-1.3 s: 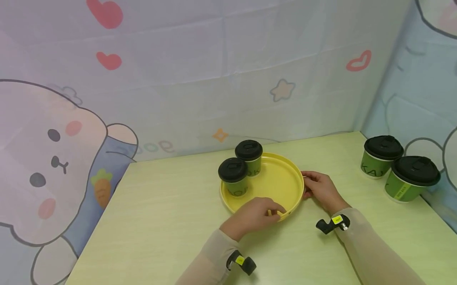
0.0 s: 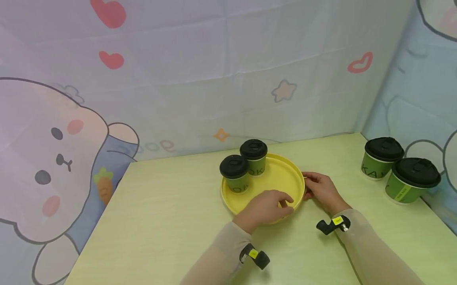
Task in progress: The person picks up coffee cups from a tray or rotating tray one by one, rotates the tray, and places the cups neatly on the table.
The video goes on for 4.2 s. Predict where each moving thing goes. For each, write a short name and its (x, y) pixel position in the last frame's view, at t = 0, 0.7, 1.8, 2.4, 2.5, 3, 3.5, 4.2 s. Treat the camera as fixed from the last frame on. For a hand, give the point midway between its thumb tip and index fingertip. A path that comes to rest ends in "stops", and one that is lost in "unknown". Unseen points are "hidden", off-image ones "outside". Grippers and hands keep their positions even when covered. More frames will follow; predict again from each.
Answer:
left hand: (287, 203) (287, 206) (279, 211) (273, 214) (272, 214) (275, 208) (287, 204) (285, 208)

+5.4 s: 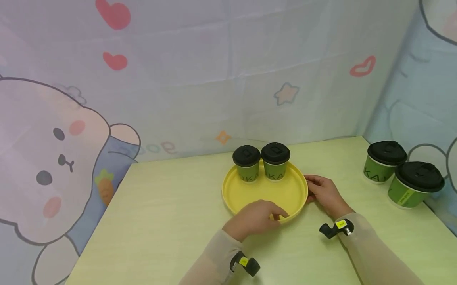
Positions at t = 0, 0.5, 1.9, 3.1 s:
left hand: (279, 216) (260, 191) (224, 182) unknown
right hand: (296, 176) (297, 176) (299, 165) unknown

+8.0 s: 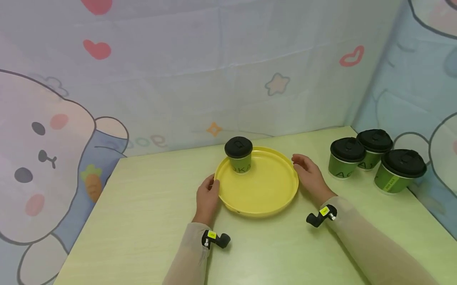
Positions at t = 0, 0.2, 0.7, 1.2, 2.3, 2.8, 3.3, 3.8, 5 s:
left hand: (217, 174) (217, 174) (216, 174) (213, 173) (281, 198) (278, 204) (272, 206) (273, 206) (276, 205)

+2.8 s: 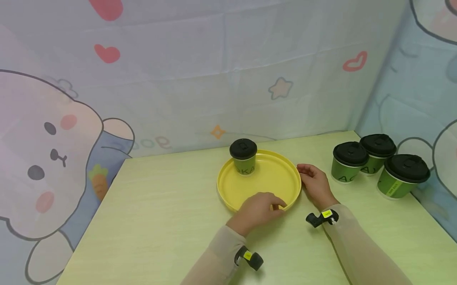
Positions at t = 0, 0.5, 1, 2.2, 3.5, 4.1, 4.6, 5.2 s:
left hand: (280, 206) (274, 208) (275, 208) (278, 207) (277, 206) (280, 207) (275, 209) (269, 211)

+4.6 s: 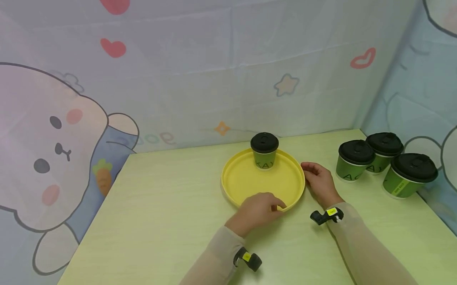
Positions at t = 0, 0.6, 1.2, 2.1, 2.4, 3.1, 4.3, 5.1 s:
left hand: (279, 207) (273, 208) (283, 203) (280, 205) (278, 206) (282, 203) (277, 206) (224, 167)

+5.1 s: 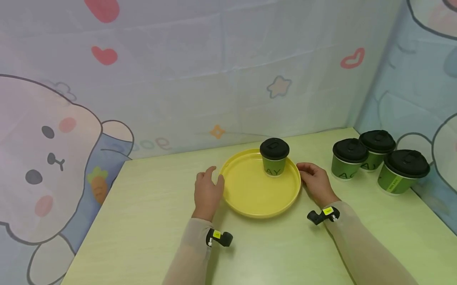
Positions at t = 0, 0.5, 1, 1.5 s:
right hand: (292, 166) (292, 166) (281, 131) unknown

